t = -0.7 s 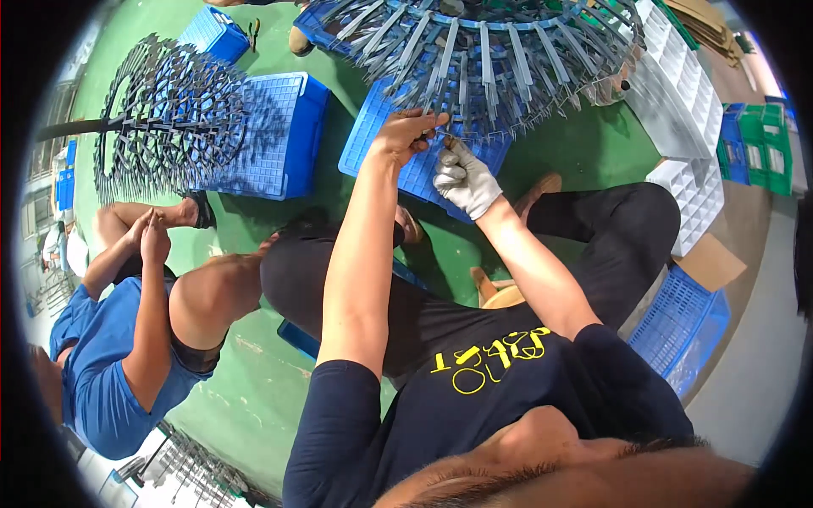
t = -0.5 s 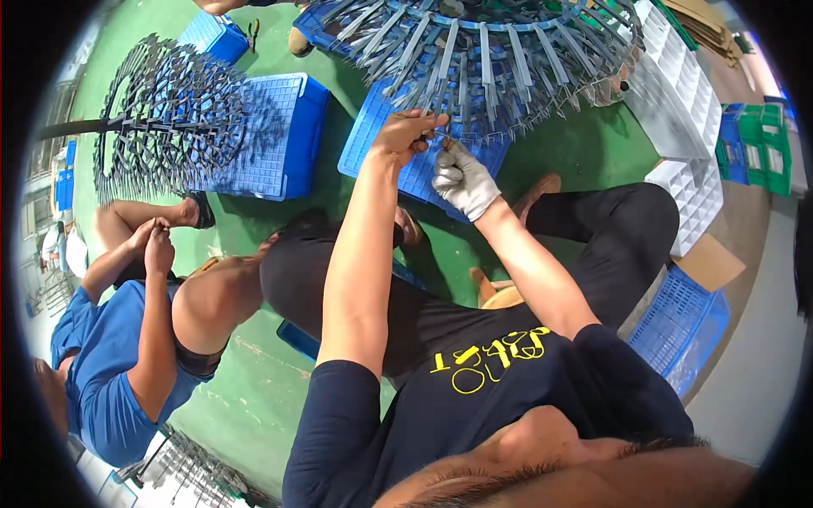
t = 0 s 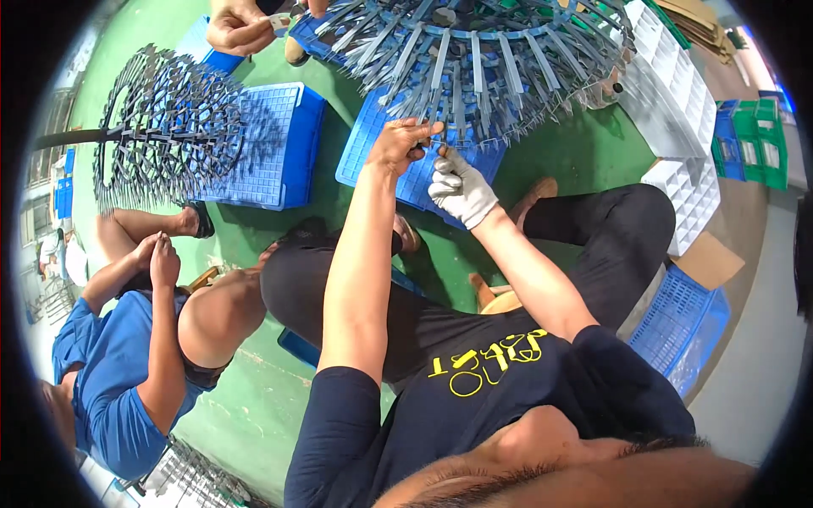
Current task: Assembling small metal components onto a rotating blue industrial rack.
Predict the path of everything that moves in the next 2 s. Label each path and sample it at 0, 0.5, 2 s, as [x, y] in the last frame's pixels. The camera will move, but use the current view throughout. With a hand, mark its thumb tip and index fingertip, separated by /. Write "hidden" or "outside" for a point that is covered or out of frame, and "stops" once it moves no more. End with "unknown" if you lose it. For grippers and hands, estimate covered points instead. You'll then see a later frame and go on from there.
bunch of small metal clips: [415, 152] [416, 153] [403, 181]
left hand: [436, 126]/[425, 126] [437, 127]/[421, 126] [392, 150]/[400, 149]
right hand: [449, 151]/[444, 150] [449, 151]/[447, 149] [419, 190]/[421, 179]

